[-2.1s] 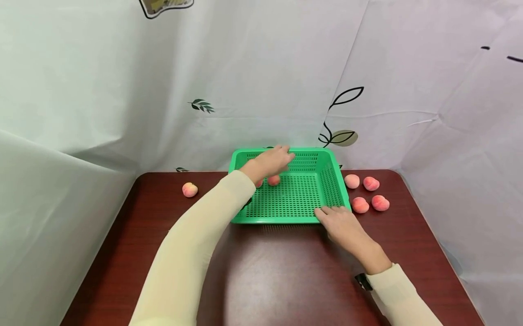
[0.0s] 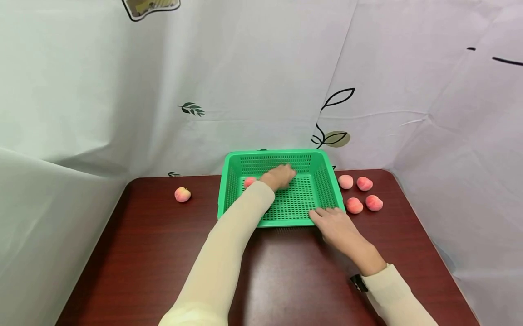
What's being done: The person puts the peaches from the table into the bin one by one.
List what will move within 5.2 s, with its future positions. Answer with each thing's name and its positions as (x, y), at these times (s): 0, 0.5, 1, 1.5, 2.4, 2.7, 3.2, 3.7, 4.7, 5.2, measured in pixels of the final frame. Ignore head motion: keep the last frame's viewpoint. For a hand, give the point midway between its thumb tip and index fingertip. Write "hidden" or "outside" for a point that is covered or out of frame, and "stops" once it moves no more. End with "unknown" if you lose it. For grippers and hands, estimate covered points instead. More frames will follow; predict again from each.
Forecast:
left hand: (289, 183) (288, 186) (290, 186) (294, 181) (294, 178) (294, 176) (280, 169) (257, 166) (210, 173) (198, 180)

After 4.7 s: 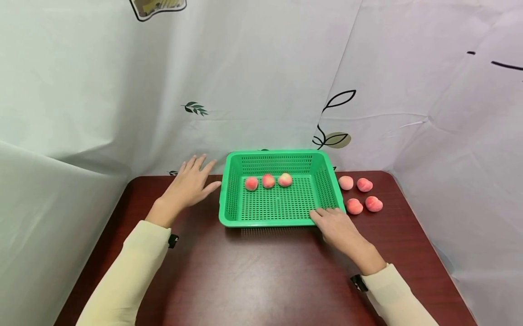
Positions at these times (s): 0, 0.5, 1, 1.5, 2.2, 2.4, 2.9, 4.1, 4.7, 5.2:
left hand: (212, 172) (200, 178) (193, 184) (192, 188) (189, 193) (188, 193) (191, 190) (203, 180) (217, 172) (232, 169)

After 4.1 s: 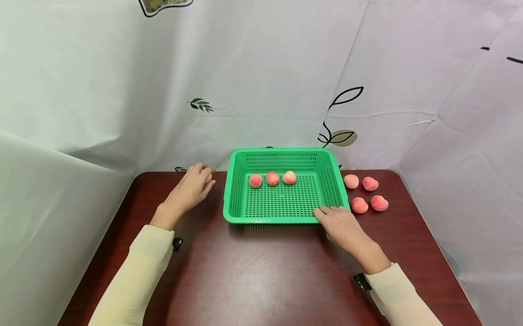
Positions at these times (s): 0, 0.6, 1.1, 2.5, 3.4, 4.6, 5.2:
left hand: (208, 177) (222, 169) (236, 166) (279, 165) (298, 167) (312, 173) (315, 178)

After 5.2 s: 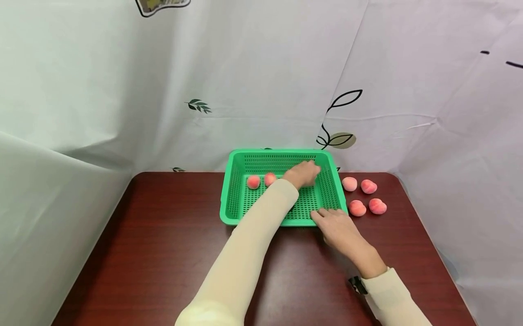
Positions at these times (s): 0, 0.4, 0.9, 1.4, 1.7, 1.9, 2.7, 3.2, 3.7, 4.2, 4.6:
left hand: (314, 180) (312, 183) (309, 186) (311, 184) (311, 183) (312, 183) (316, 179) (310, 185) (289, 197) (270, 216) (261, 223)

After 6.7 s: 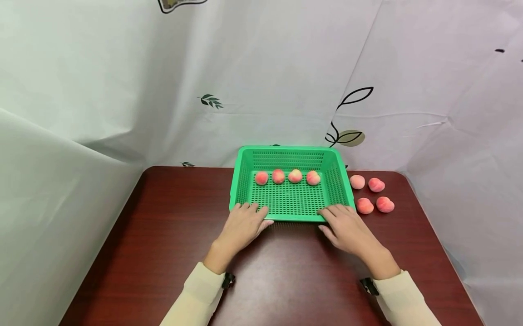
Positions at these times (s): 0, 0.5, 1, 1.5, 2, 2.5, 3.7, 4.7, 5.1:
right hand: (317, 221) (318, 220) (341, 204) (360, 202) (358, 201) (355, 203) (352, 206) (354, 205) (358, 199)

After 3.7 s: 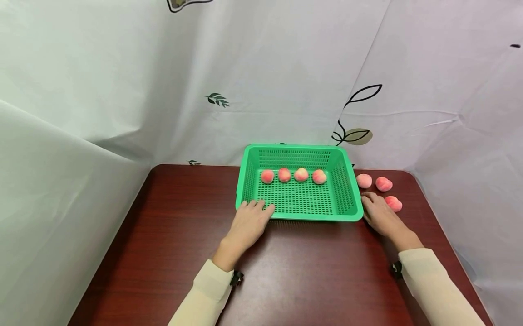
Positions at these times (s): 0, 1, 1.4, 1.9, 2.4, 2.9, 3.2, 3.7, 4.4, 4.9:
coral red peach: hidden hidden hidden hidden hidden hidden (326, 168) (311, 169) hidden hidden
right hand: (358, 206) (361, 205) (365, 198) (365, 185) (351, 174) (333, 169) (317, 166) (300, 172) (281, 179) (273, 180)

